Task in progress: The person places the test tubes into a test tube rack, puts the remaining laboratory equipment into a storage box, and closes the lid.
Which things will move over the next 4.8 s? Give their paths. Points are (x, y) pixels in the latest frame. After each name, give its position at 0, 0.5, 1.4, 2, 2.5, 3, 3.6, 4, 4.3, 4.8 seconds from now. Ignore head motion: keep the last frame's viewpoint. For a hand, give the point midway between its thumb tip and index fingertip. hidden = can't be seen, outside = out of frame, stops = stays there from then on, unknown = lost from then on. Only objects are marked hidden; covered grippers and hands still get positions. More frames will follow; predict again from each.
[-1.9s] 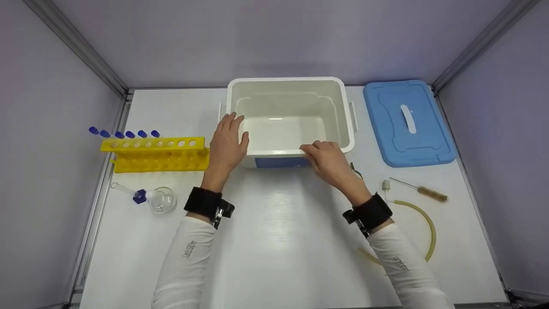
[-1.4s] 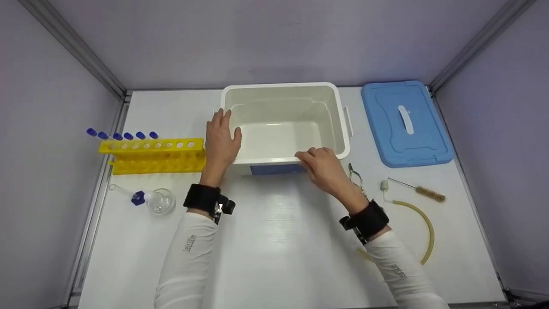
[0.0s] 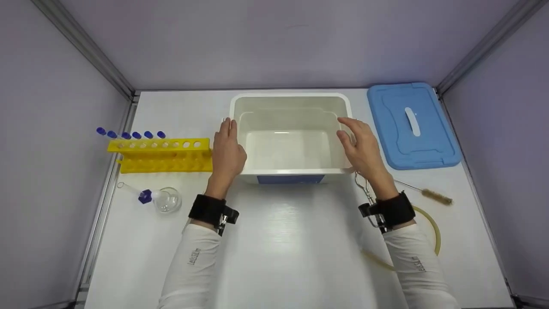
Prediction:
wooden test tube clamp: hidden hidden hidden hidden hidden (221, 191) (221, 191) (223, 189) (224, 190) (222, 177)

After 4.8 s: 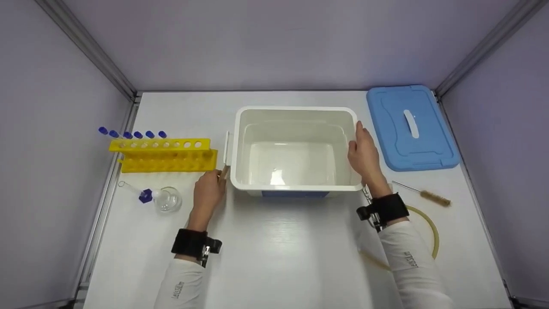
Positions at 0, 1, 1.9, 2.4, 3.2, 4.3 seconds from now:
wooden test tube clamp: (222, 177) (222, 142) (277, 129) (288, 150) (281, 168) (280, 171)
left hand: (225, 175) (226, 140) (282, 129) (292, 149) (286, 169) (280, 153)

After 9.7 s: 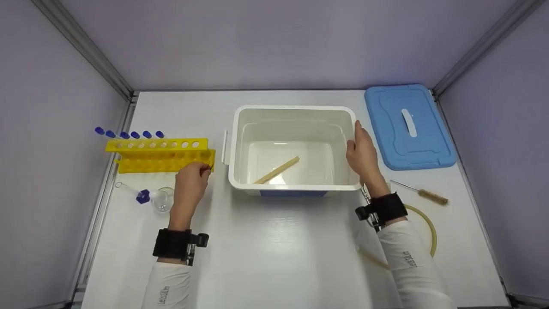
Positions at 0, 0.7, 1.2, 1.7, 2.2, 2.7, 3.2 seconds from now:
metal tweezers: (209, 169) (214, 147) (225, 136) (253, 127) (262, 138) (261, 149) (266, 158)
left hand: (212, 168) (217, 148) (227, 136) (255, 128) (262, 137) (263, 149) (267, 158)

